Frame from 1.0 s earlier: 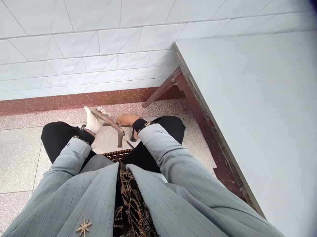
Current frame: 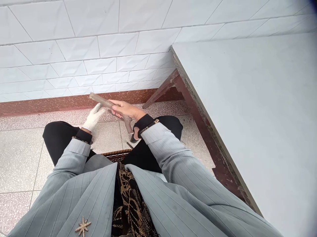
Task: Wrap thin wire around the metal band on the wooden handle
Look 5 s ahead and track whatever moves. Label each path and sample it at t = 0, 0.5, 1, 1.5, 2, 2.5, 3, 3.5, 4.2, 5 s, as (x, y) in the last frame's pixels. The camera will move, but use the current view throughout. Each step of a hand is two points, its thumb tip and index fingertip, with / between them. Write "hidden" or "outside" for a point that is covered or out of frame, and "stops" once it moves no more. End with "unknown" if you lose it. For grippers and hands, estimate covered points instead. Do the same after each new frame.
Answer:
bent wooden handle: (114, 107) (119, 102) (114, 119) (122, 103) (118, 118) (118, 104) (121, 105) (112, 129) (119, 105) (115, 125)
small coil of thin wire: (105, 113) (106, 113) (102, 107) (107, 117) (105, 117) (102, 113) (103, 119) (103, 115) (105, 119) (104, 118)
right hand: (111, 108)/(106, 100) (116, 102)/(111, 96) (116, 123)/(108, 120) (119, 105)/(115, 101) (119, 120)/(117, 120) (115, 106)/(113, 105) (118, 107)/(118, 104) (114, 132)/(113, 132) (115, 107)/(114, 105) (117, 128)/(112, 126)

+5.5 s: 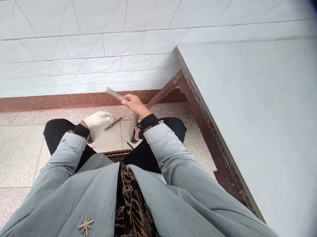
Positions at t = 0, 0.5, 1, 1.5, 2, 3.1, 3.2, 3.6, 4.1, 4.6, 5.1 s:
bent wooden handle: (125, 101) (120, 121) (122, 105) (119, 115) (119, 118) (117, 121) (117, 122) (123, 103) (121, 112) (121, 104) (122, 104)
left hand: (112, 119)/(111, 122) (107, 117)/(107, 120) (109, 117)/(108, 120) (111, 122)/(111, 125) (109, 115)/(109, 117) (107, 116)/(107, 118) (107, 115)/(107, 117) (109, 115)/(108, 117) (109, 121)/(109, 123) (108, 113)/(109, 115) (109, 119)/(109, 123)
right hand: (121, 102)/(121, 100) (122, 123)/(119, 122) (119, 108)/(116, 105) (118, 117)/(117, 115) (119, 121)/(115, 120) (119, 124)/(115, 124) (119, 125)/(115, 125) (118, 104)/(115, 102) (121, 114)/(120, 114) (118, 107)/(114, 106) (119, 106)/(118, 104)

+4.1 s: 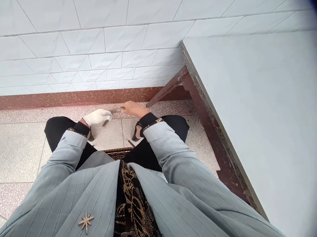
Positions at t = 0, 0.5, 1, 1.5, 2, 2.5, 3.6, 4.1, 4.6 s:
bent wooden handle: (122, 110) (122, 102) (123, 101) (119, 118) (118, 118) (123, 103) (125, 99) (121, 113) (122, 107)
small coil of thin wire: (108, 117) (107, 110) (108, 115) (106, 114) (107, 111) (110, 116) (111, 113) (111, 116) (110, 113)
left hand: (109, 118)/(110, 121) (109, 111)/(110, 112) (110, 117)/(110, 120) (108, 114)/(107, 118) (109, 111)/(109, 115) (113, 116)/(112, 120) (113, 114)/(113, 118) (113, 117)/(111, 121) (112, 114)/(112, 116)
right hand: (122, 112)/(121, 112) (119, 105)/(115, 103) (120, 104)/(119, 101) (120, 121)/(118, 122) (119, 122)/(117, 123) (119, 106)/(118, 104) (119, 100)/(122, 102) (121, 115)/(122, 115) (120, 112)/(118, 111)

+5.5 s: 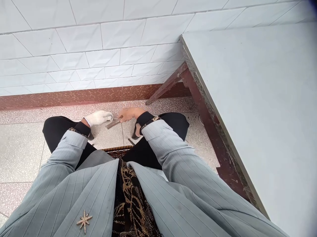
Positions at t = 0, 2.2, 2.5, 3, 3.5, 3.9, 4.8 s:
bent wooden handle: (120, 119) (127, 96) (123, 109) (123, 119) (126, 98) (126, 102) (123, 110)
small coil of thin wire: (109, 118) (112, 114) (108, 113) (107, 112) (111, 114) (111, 114) (107, 109)
left hand: (112, 118)/(111, 122) (114, 115)/(114, 118) (111, 114)/(111, 117) (111, 112)/(110, 116) (114, 113)/(113, 117) (113, 115)/(113, 119) (111, 111)/(111, 114)
right hand: (121, 122)/(121, 123) (124, 99)/(124, 99) (124, 112)/(124, 112) (124, 126)/(122, 125) (122, 99)/(121, 100) (124, 105)/(125, 105) (122, 115)/(117, 114)

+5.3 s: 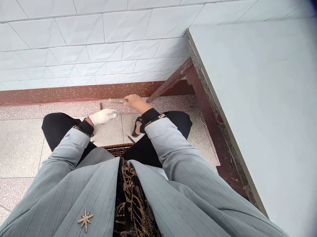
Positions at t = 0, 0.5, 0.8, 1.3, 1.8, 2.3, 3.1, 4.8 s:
bent wooden handle: (126, 101) (123, 109) (130, 93) (127, 100) (122, 116) (131, 92) (124, 114) (126, 104)
small coil of thin wire: (114, 115) (109, 107) (114, 113) (114, 114) (110, 110) (115, 112) (108, 105) (115, 112)
left hand: (118, 115)/(115, 119) (114, 109)/(113, 113) (116, 113)/(116, 117) (116, 114)/(115, 117) (114, 110)/(113, 114) (116, 112)/(117, 115) (112, 105)/(112, 110) (117, 111)/(116, 114)
right hand: (125, 105)/(125, 104) (123, 114)/(118, 113) (124, 93)/(125, 93) (125, 104)/(125, 103) (123, 121)/(119, 120) (125, 94)/(125, 94) (125, 119)/(120, 119) (125, 109)/(121, 108)

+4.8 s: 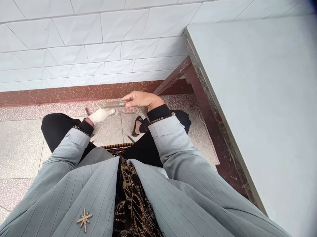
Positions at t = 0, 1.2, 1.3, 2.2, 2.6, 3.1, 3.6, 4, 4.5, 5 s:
bent wooden handle: (125, 103) (125, 95) (127, 89) (121, 110) (126, 92) (123, 99) (120, 113) (126, 94) (122, 104) (125, 97)
small coil of thin wire: (114, 112) (112, 107) (114, 110) (107, 106) (111, 106) (114, 112) (111, 110) (114, 110) (113, 114) (111, 106)
left hand: (116, 111)/(115, 114) (115, 107)/(116, 111) (116, 110)/(117, 113) (109, 106)/(111, 109) (112, 105)/(114, 108) (115, 113)/(116, 116) (113, 110)/(114, 113) (115, 111)/(117, 113) (115, 114)/(114, 116) (113, 106)/(114, 110)
right hand: (125, 109)/(120, 107) (121, 99)/(117, 97) (121, 90)/(120, 89) (122, 115)/(119, 116) (120, 96)/(116, 93) (120, 102)/(119, 100) (122, 117)/(117, 115) (119, 97)/(119, 96) (122, 107)/(120, 106) (122, 101)/(117, 98)

